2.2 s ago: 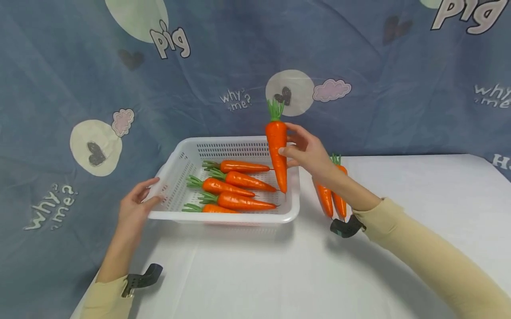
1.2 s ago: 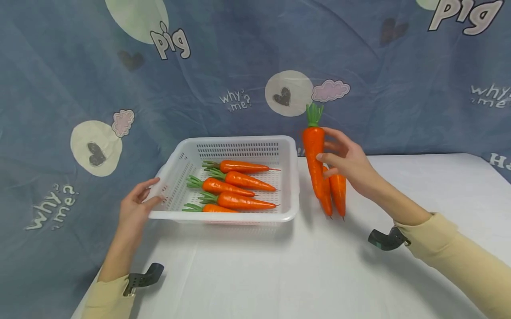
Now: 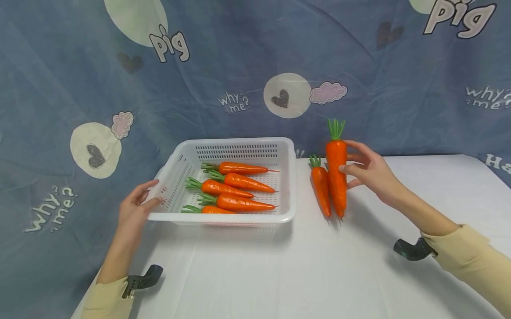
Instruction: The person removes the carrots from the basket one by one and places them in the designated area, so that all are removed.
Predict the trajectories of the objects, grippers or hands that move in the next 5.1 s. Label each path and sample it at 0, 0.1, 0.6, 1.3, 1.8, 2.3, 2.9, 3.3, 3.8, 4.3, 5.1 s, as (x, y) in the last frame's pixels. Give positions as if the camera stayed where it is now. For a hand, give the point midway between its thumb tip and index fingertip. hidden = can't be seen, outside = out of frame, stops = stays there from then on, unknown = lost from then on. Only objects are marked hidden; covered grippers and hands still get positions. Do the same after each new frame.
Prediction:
orange carrot with green top: (337, 167) (338, 168) (354, 173) (358, 185) (359, 187) (355, 188) stops
right hand: (333, 154) (335, 155) (348, 161) (349, 172) (350, 178) (346, 179) (346, 178) (352, 175) (347, 170) (328, 171) (294, 177)

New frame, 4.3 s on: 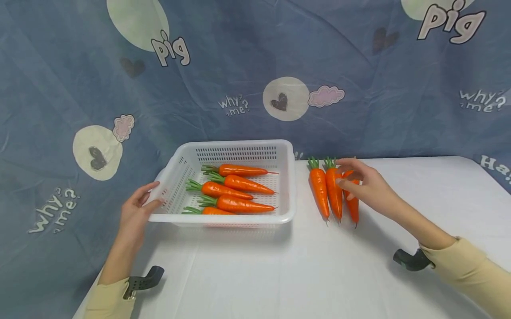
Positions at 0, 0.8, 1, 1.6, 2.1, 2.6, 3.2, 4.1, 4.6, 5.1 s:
orange carrot with green top: (238, 205) (238, 205) (238, 205) (238, 205) (238, 205) (238, 205) (238, 205) (239, 206) (235, 201) (229, 190)
right hand: (326, 173) (293, 178) (284, 179) (256, 190) (238, 195) (226, 196) (223, 198) (223, 204) (220, 198) (217, 183)

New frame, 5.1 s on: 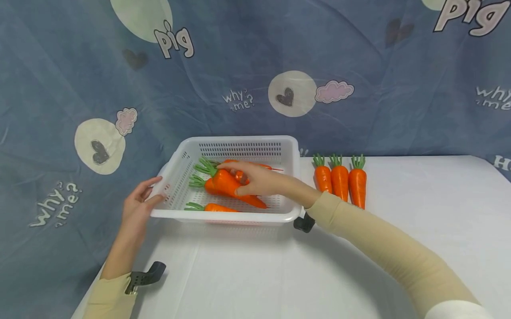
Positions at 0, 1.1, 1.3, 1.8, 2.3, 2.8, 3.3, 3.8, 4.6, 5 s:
orange carrot with green top: (232, 187) (235, 170) (234, 168) (237, 163) (244, 152) (248, 147) (253, 150) (259, 158) (281, 170) (297, 179)
right hand: (220, 180) (224, 158) (226, 157) (229, 152) (239, 139) (243, 135) (249, 137) (254, 143) (275, 154) (289, 163)

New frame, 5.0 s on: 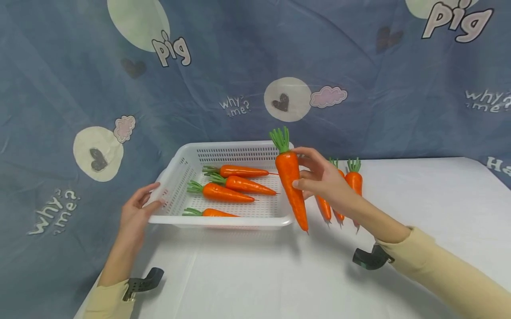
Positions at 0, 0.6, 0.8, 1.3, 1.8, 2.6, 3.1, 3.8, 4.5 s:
orange carrot with green top: (292, 182) (313, 186) (321, 187) (338, 185) (357, 185) (378, 191) (380, 195) (375, 195) (373, 195)
right hand: (285, 167) (306, 171) (313, 171) (331, 170) (348, 169) (366, 175) (368, 182) (361, 183) (364, 180)

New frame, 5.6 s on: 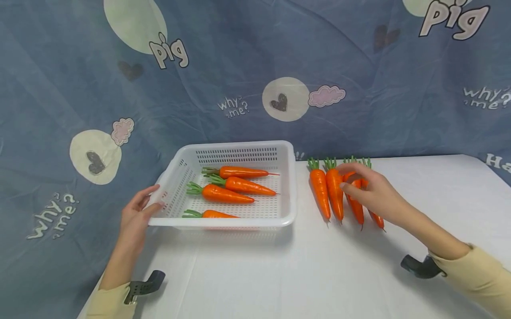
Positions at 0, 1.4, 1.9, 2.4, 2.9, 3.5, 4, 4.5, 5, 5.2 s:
right hand: (329, 178) (240, 214) (221, 209) (214, 207) (211, 211) (217, 213) (214, 212) (210, 210) stops

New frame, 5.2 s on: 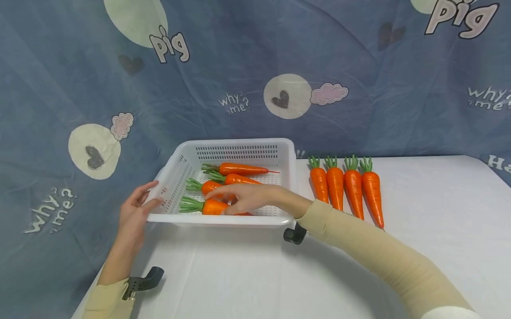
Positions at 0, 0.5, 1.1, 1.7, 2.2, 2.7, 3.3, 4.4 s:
orange carrot with green top: (221, 208) (221, 193) (227, 168) (229, 166) (232, 160) (242, 166) (255, 174) (298, 185)
right hand: (208, 206) (206, 185) (215, 157) (225, 149) (230, 143) (238, 148) (250, 155) (292, 168)

